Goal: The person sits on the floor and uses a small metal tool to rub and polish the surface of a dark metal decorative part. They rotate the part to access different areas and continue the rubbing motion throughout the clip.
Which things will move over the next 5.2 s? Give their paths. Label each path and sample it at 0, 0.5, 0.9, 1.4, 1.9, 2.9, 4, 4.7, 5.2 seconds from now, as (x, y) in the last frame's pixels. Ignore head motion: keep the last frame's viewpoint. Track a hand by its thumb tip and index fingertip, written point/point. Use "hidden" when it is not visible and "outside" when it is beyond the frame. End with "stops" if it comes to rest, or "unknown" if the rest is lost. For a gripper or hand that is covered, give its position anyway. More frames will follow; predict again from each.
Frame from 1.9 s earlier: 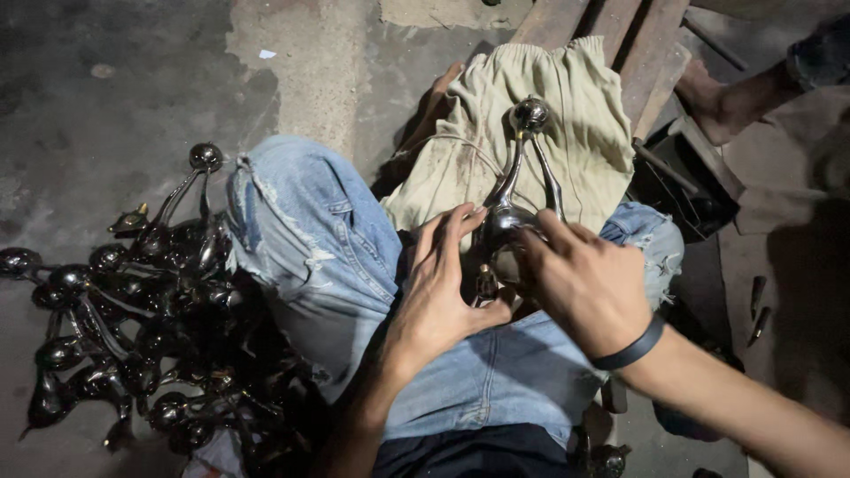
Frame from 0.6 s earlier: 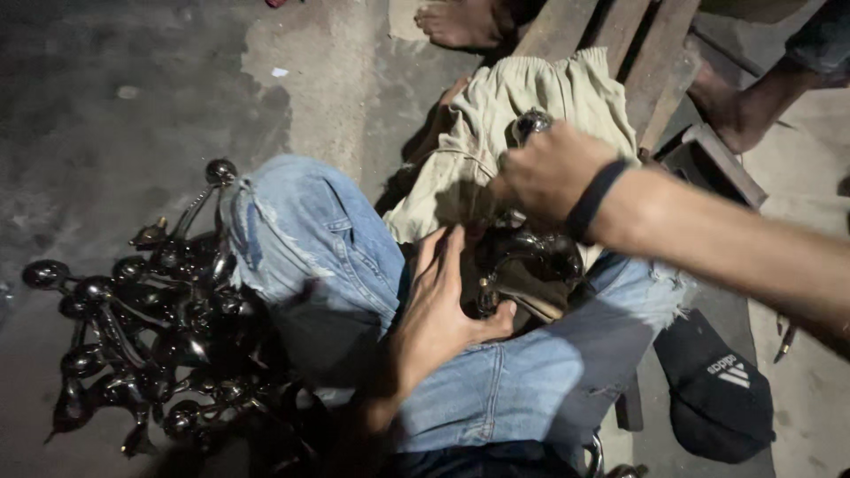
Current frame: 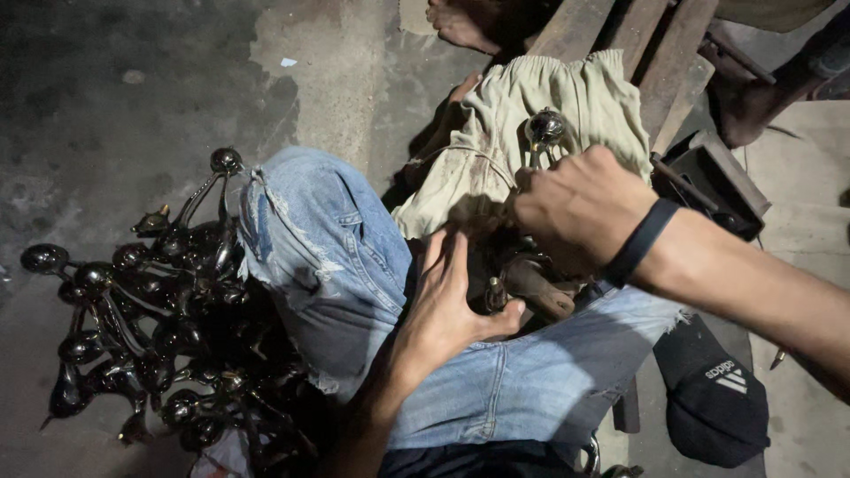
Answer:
dark shiny metal figurine: (521, 248) (528, 244) (531, 243) (525, 234) (529, 233) (528, 235) (523, 237) (508, 213) (517, 234)
small two-pronged metal tool: hidden (539, 212) (541, 218) (650, 261) (619, 254) (585, 250) (564, 228) hidden hidden
left hand: (522, 313)/(459, 230) (524, 310)/(478, 211) (518, 307)/(480, 214) (486, 284)/(469, 214) (557, 286)/(563, 219) (487, 251)/(490, 187) (486, 263)/(497, 208) (513, 280)/(438, 185) (490, 280)/(473, 182)
right hand: (542, 216)/(548, 211) (555, 209)/(552, 191) (570, 233)/(571, 200) (621, 270)/(662, 244) (611, 265)/(620, 239) (595, 264)/(569, 234) (573, 253)/(572, 215) (515, 264)/(525, 258) (551, 285)/(564, 274)

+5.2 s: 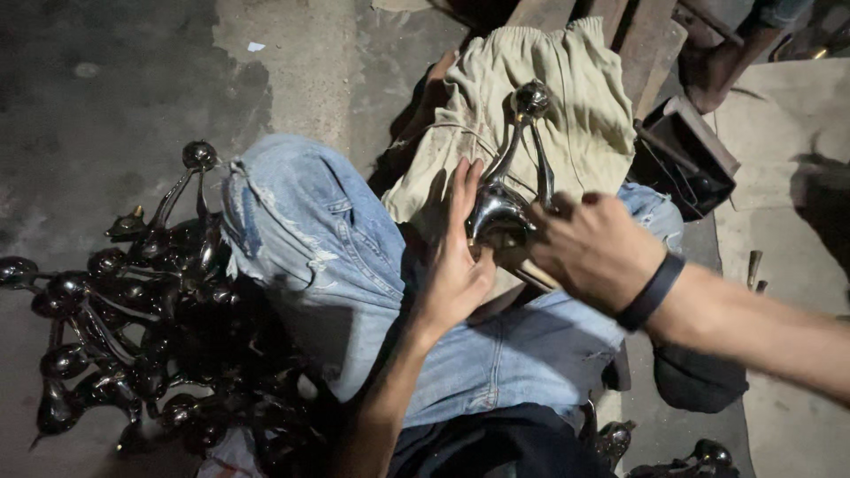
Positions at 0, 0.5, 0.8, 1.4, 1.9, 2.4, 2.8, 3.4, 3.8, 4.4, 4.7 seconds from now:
dark shiny metal figurine: (506, 208) (513, 207) (515, 209) (517, 210) (513, 221) (517, 203) (519, 203) (519, 235) (527, 234) stops
small two-pronged metal tool: hidden hidden (561, 230) (542, 197) (591, 217) (632, 234) (604, 235) (600, 233) (622, 235) (637, 259) (569, 246)
left hand: (482, 256)/(459, 159) (483, 247)/(474, 159) (483, 246)/(486, 160) (474, 249)/(478, 176) (480, 248)/(458, 164) (503, 275)/(441, 220) (488, 262)/(459, 219) (546, 344)/(567, 317) (557, 338)/(586, 319) (509, 261)/(478, 214) (515, 253)/(489, 212)
right hand: (542, 256)/(554, 245) (554, 254)/(567, 253) (587, 225)/(602, 223) (547, 191)/(527, 197) (521, 193)/(518, 187) (608, 226)/(615, 226) (586, 217)/(594, 219) (583, 221)/(591, 222) (594, 227)/(632, 212) (619, 262)/(623, 232) (550, 265)/(551, 230)

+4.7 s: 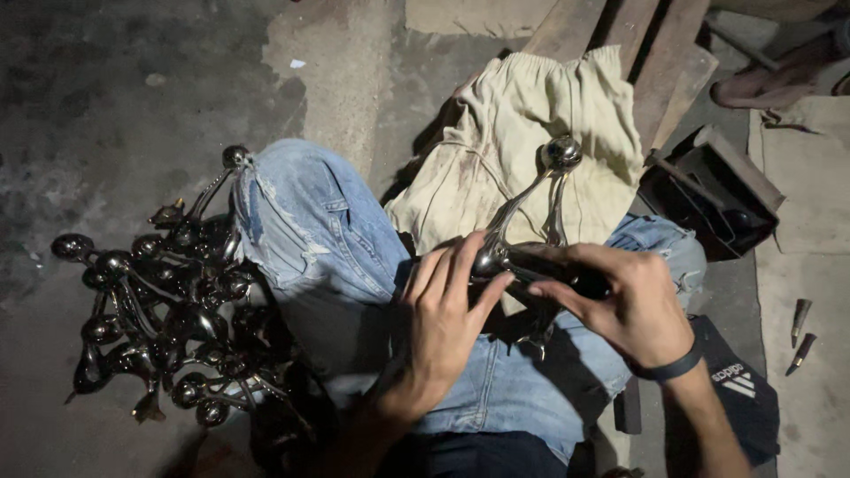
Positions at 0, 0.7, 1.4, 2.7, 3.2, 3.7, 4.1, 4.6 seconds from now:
small two-pronged metal tool: (558, 272) (616, 242) (600, 270) (554, 224) (591, 248) (542, 260) (541, 258) (537, 254)
left hand: (506, 275)/(480, 232) (514, 275)/(478, 215) (561, 280)/(530, 205) (508, 273)/(485, 207) (503, 268)/(484, 208) (507, 269)/(447, 196) (501, 272)/(443, 196) (494, 287)/(430, 203)
right hand: (537, 290)/(541, 255) (609, 262)/(614, 219) (606, 294)/(607, 256) (595, 234)/(583, 224) (583, 275)/(581, 228) (543, 281)/(528, 242) (542, 286)/(523, 237) (567, 223)/(525, 222)

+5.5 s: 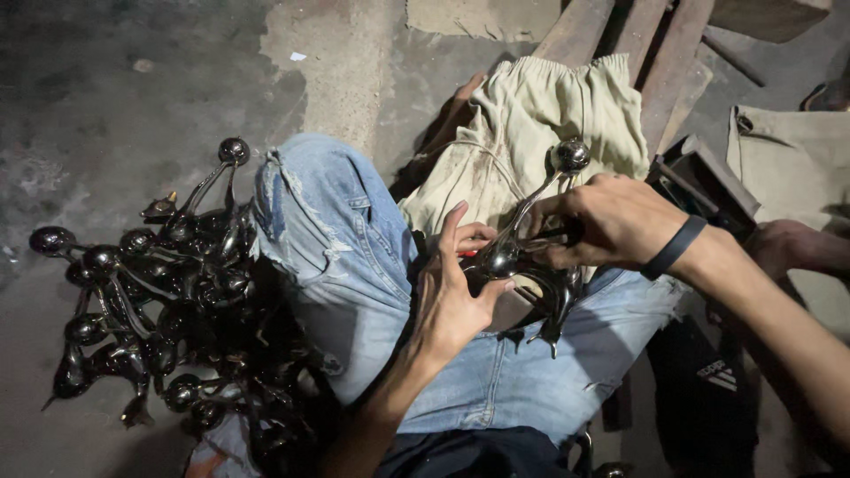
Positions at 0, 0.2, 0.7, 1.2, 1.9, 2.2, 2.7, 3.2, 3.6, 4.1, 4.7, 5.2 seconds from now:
dark shiny metal figurine: (526, 259) (526, 261) (531, 262) (539, 245) (525, 248) (531, 255) (527, 255) (519, 254) (522, 253) (535, 260) (533, 260) (540, 258)
small two-pronged metal tool: (547, 238) (549, 238) hidden hidden hidden hidden hidden hidden hidden hidden (688, 307) (699, 322)
left hand: (513, 284)/(457, 203) (514, 285)/(456, 202) (511, 284)/(442, 200) (505, 286)/(439, 199) (511, 287)/(457, 210) (500, 280)/(462, 218) (490, 282)/(463, 221) (493, 286)/(464, 223) (499, 286)/(466, 224) (513, 288)/(464, 228) (508, 290)/(467, 234) (506, 283)/(460, 222)
right hand: (542, 267)/(535, 216) (543, 263)/(544, 233) (530, 246)/(533, 207) (510, 301)/(506, 275) (529, 289)/(522, 254) (525, 301)/(529, 275) (532, 298)/(529, 264) (535, 285)/(516, 250) (564, 257)/(535, 242) (546, 210)/(543, 199) (665, 300)/(686, 304) (695, 288)/(697, 295)

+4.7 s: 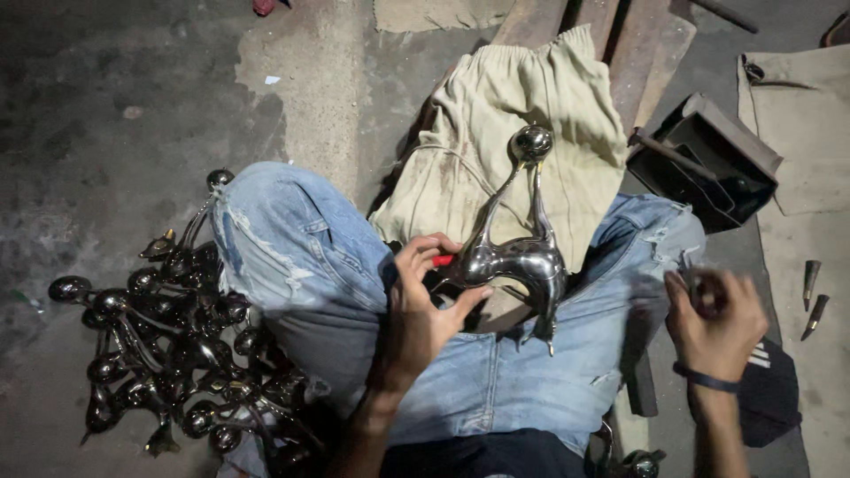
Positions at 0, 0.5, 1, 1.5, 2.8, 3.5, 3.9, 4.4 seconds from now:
dark shiny metal figurine: (509, 258) (515, 255) (517, 254) (524, 253) (527, 250) stops
small two-pronged metal tool: (695, 284) (708, 299) (714, 297) hidden hidden hidden hidden hidden
thin pale drawstring: (454, 157) (454, 157) (454, 157) (454, 157) (454, 157) (545, 145) (524, 184) (515, 184)
left hand: (489, 289)/(436, 239) (486, 283)/(427, 229) (487, 284)/(439, 236) (473, 316)/(441, 288) (506, 203)/(502, 182) (508, 201)/(505, 182) (509, 202)/(508, 183) (504, 191)/(503, 174)
right hand: (669, 279)/(692, 281) (699, 263)/(704, 270) (697, 282)/(717, 260) (598, 273)/(607, 237) (568, 259)/(576, 240) (595, 125)/(598, 118) (573, 273)/(587, 224) (586, 312)/(584, 298)

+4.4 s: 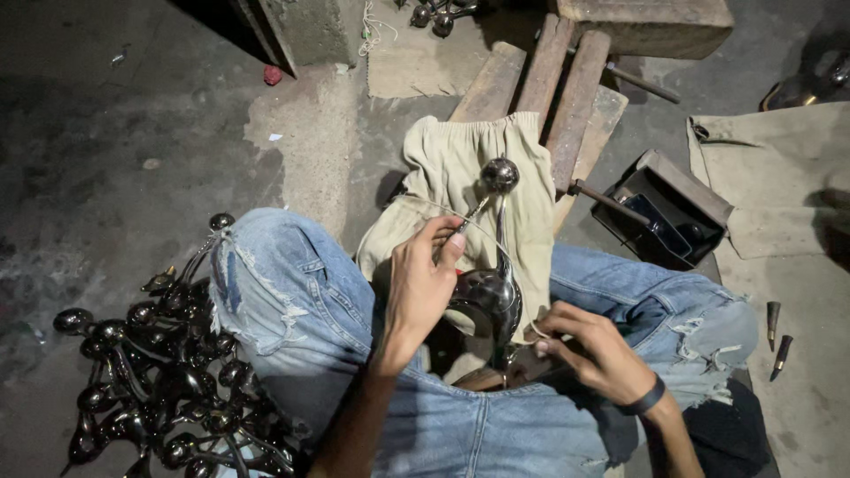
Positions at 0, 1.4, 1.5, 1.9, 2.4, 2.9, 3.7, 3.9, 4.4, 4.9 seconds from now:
small two-pronged metal tool: hidden hidden hidden hidden hidden hidden (624, 415) (618, 412) (671, 415) (621, 238)
thin pale drawstring: (481, 231) (482, 211) stops
left hand: (459, 236)/(460, 222) (472, 245)/(465, 232) (474, 250)/(465, 232) (472, 247)/(463, 232) (472, 246)/(461, 233) (472, 246)/(461, 233) (449, 238)/(446, 215) (440, 243)/(430, 212) (410, 300)/(369, 257) (421, 310)/(404, 284)
right hand: (541, 347)/(541, 334) (479, 156)/(494, 149) (473, 130)/(481, 127) (507, 112)/(494, 100) (590, 241)/(591, 207) (619, 328)/(622, 294) (607, 416)/(617, 409) (578, 428)/(599, 412) (634, 394)/(654, 399) (596, 244)/(599, 238)

